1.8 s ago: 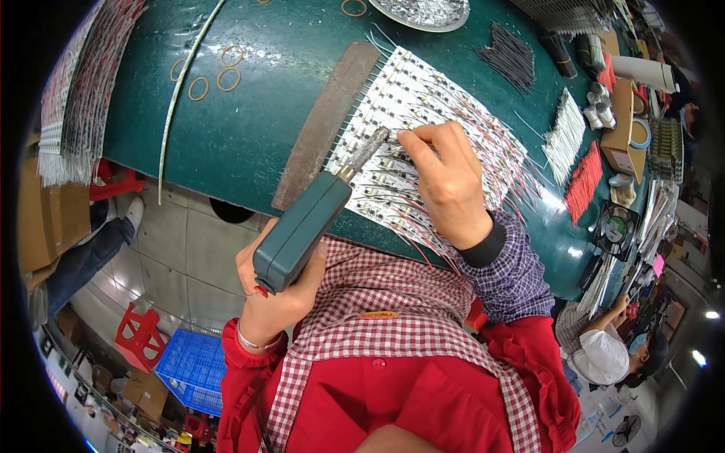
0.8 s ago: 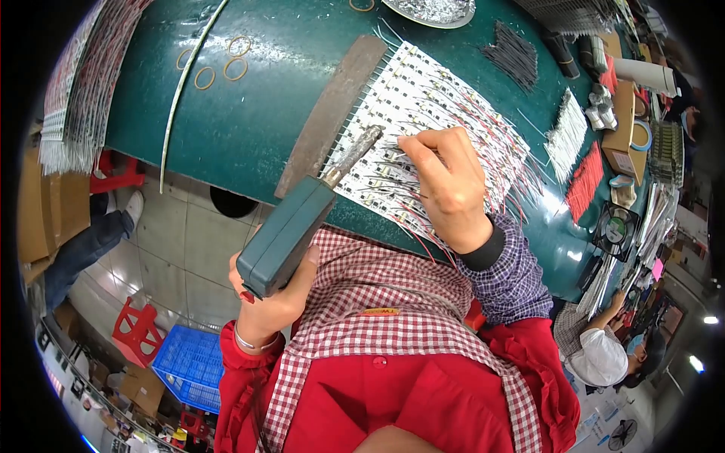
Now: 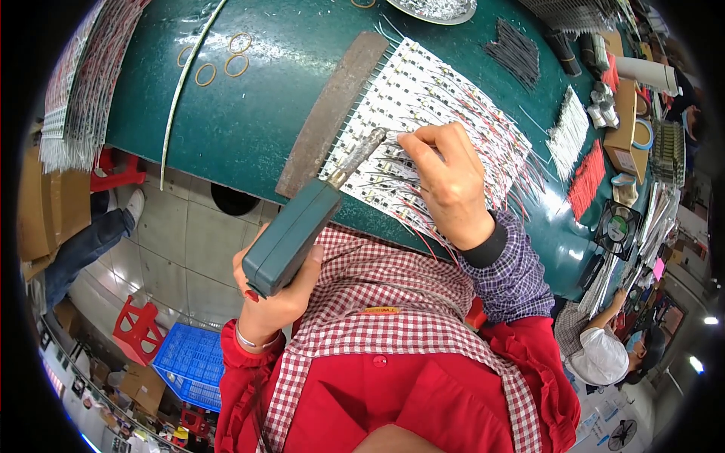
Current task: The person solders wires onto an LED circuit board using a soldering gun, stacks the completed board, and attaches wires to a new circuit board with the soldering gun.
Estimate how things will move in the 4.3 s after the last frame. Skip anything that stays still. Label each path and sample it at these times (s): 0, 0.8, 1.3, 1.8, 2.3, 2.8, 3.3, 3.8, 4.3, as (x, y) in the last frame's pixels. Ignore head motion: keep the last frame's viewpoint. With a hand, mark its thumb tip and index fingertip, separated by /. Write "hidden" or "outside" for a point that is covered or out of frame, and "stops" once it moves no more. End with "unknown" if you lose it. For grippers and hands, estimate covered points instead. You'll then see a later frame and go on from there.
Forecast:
green soldering gun: (304, 217) (307, 216) (313, 212) (296, 216) (304, 213) (312, 210) (299, 213) (288, 219) (303, 223)
small bunch of white wires: (394, 137) (396, 139) (396, 138) (397, 138) (395, 136) (393, 135) (393, 136) (412, 137) (390, 149)
right hand: (419, 162)/(408, 140) (422, 158)/(410, 138) (423, 156)/(411, 136) (422, 157)/(410, 136) (421, 157)/(407, 139) (418, 154)/(404, 138) (420, 156)/(406, 139) (442, 156)/(427, 139) (420, 169)/(402, 150)

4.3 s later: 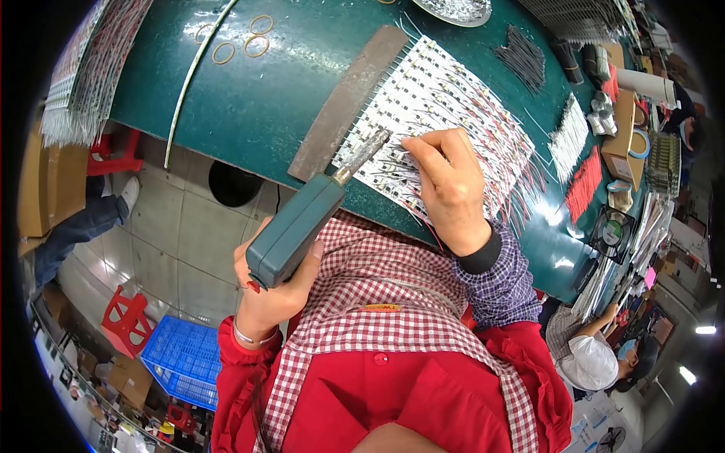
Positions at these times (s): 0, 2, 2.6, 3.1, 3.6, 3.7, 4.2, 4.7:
green soldering gun: (308, 211) (302, 212) (298, 217) (308, 219) (293, 229) (291, 230) (296, 233) (298, 233)
small bunch of white wires: (399, 142) (398, 139) (394, 148) (392, 150) (392, 150) (393, 151) (386, 161) (383, 159)
left hand: (316, 246)/(311, 232) (316, 248)/(311, 233) (312, 256)/(308, 243) (316, 256)/(308, 240) (307, 263)/(300, 247) (307, 265)/(300, 250) stops
right hand: (426, 163)/(411, 143) (423, 161)/(411, 140) (420, 170)/(406, 151) (419, 170)/(403, 151) (419, 170)/(405, 151) (419, 170)/(405, 151) (411, 179)/(398, 163) (412, 179)/(399, 162)

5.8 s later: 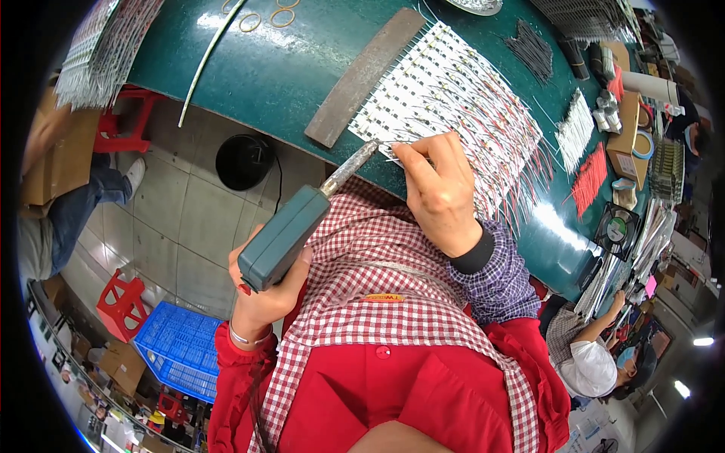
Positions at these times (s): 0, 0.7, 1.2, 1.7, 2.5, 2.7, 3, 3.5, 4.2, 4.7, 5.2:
green soldering gun: (294, 219) (224, 245) (269, 172) (273, 159) (300, 141) (303, 140) (283, 134) (227, 120) (290, 111) (339, 71) (370, 73)
small bunch of white wires: (390, 145) (391, 145) (523, 131) (557, 115) hidden hidden hidden hidden hidden hidden hidden
small bunch of red wires: hidden hidden hidden hidden hidden hidden hidden (588, 158) (610, 153) (448, 46) (449, 54)
single white wire: (545, 112) (545, 112) (545, 112) (545, 112) (544, 139) (546, 145) hidden hidden hidden hidden hidden
left hand: (304, 251)/(300, 235) (257, 266)/(242, 235) (299, 218)/(285, 178) (304, 205)/(291, 168) (327, 195)/(311, 152) (333, 195)/(317, 150) (315, 185)/(302, 148) (282, 172)/(255, 118) (321, 168)/(300, 116) (358, 130)/(339, 101) (374, 122)/(366, 107)
right hand: (411, 163)/(401, 148) (410, 168)/(401, 148) (525, 150)/(527, 135) (552, 123)/(559, 117) (550, 151)/(556, 151) (557, 152)/(563, 152) (587, 171)/(591, 174) (586, 162)/(589, 160) (609, 160)/(610, 153) (465, 64)/(458, 52) (471, 80)/(462, 57)

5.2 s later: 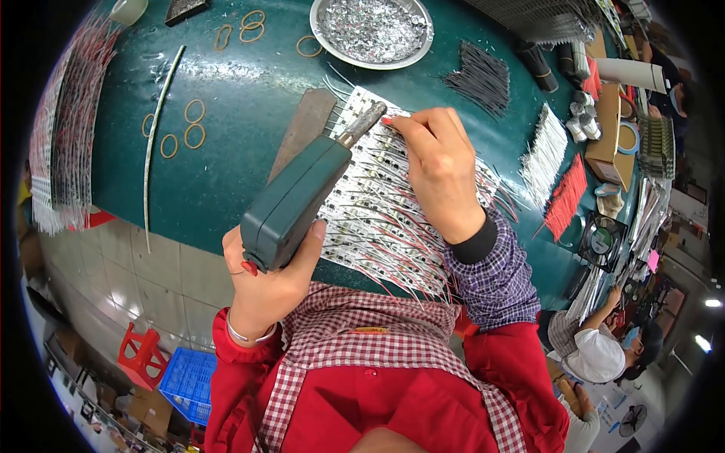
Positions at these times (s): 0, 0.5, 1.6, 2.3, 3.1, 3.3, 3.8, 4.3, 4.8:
green soldering gun: (307, 181) (313, 179) (290, 203) (299, 202) (284, 222) (289, 220) (292, 221) (273, 234) (286, 236)
small bunch of red wires: (387, 121) (389, 123) (383, 137) (384, 136) (377, 150) (378, 151) (378, 152) (376, 156) (372, 167)
left hand: (319, 229)/(309, 221) (324, 227)/(316, 220) (308, 248)/(298, 236) (313, 252)/(307, 244) (302, 263)/(295, 253) (304, 265)/(301, 259) (306, 269)/(307, 265) (301, 277)/(294, 266) (303, 278)/(296, 268)
right hand: (416, 143)/(400, 124) (411, 142)/(403, 126) (405, 159)/(397, 140) (406, 160)/(398, 140) (403, 173)/(392, 153) (402, 173)/(392, 153) (399, 175)/(392, 153) (399, 180)/(392, 160) (396, 188)/(387, 168)

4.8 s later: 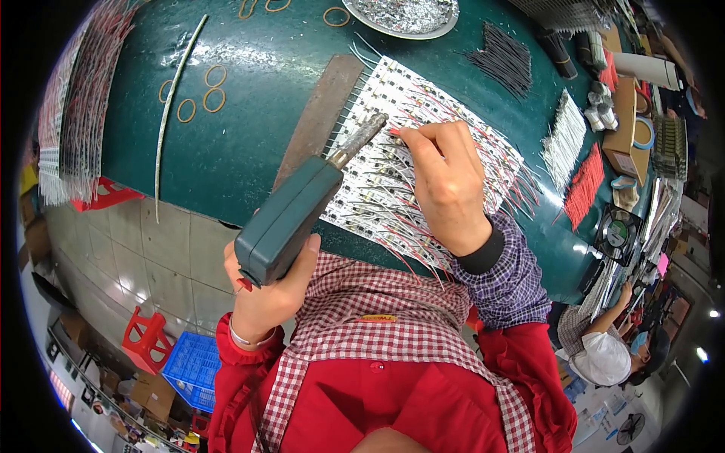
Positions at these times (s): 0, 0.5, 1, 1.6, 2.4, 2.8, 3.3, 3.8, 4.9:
green soldering gun: (300, 198) (301, 199) (311, 198) (289, 207) (300, 213) (307, 211) (292, 218) (295, 226) (285, 232)
small bunch of red wires: (394, 131) (397, 132) (397, 133) (401, 134) (391, 141) (391, 140) (393, 139) (387, 152) (383, 165)
left hand: (316, 244)/(309, 232) (317, 243)/(307, 232) (319, 243)/(312, 229) (309, 253)/(307, 242) (315, 253)/(309, 246) (317, 251)/(310, 240) (312, 257)/(306, 246) (311, 264)/(305, 250) (305, 273)/(305, 264)
right hand: (417, 155)/(409, 132) (417, 154)/(410, 134) (419, 155)/(412, 134) (425, 153)/(415, 137) (415, 161)/(404, 145) (414, 161)/(403, 146) (417, 161)/(406, 143) (409, 173)/(402, 160) (405, 180)/(399, 167)

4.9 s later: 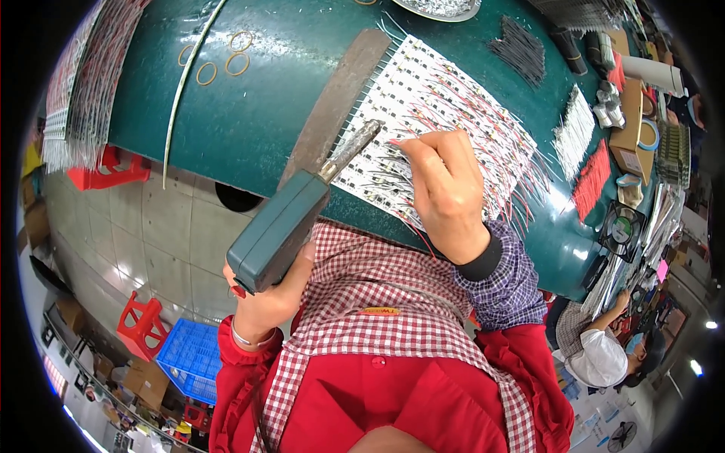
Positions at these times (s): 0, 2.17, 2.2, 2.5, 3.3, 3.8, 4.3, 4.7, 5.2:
green soldering gun: (290, 210) (301, 222) (301, 222) (291, 227) (298, 231) (288, 235) (301, 226) (291, 229) (295, 229)
small bunch of red wires: (395, 143) (389, 149) stops
left hand: (309, 253)/(308, 244) (311, 260)/(306, 245) (312, 259)/(306, 244) (308, 265)/(303, 246) (309, 267)/(302, 252) (303, 271)/(295, 250) (310, 261)/(306, 247) (305, 263)/(298, 250) (309, 264)/(301, 250)
right hand: (416, 160)/(412, 145) (404, 164)/(405, 161) (403, 163)/(405, 161) (403, 163)/(405, 160) (404, 174)/(396, 161) (407, 174)/(397, 162) (406, 170)/(396, 158) stops

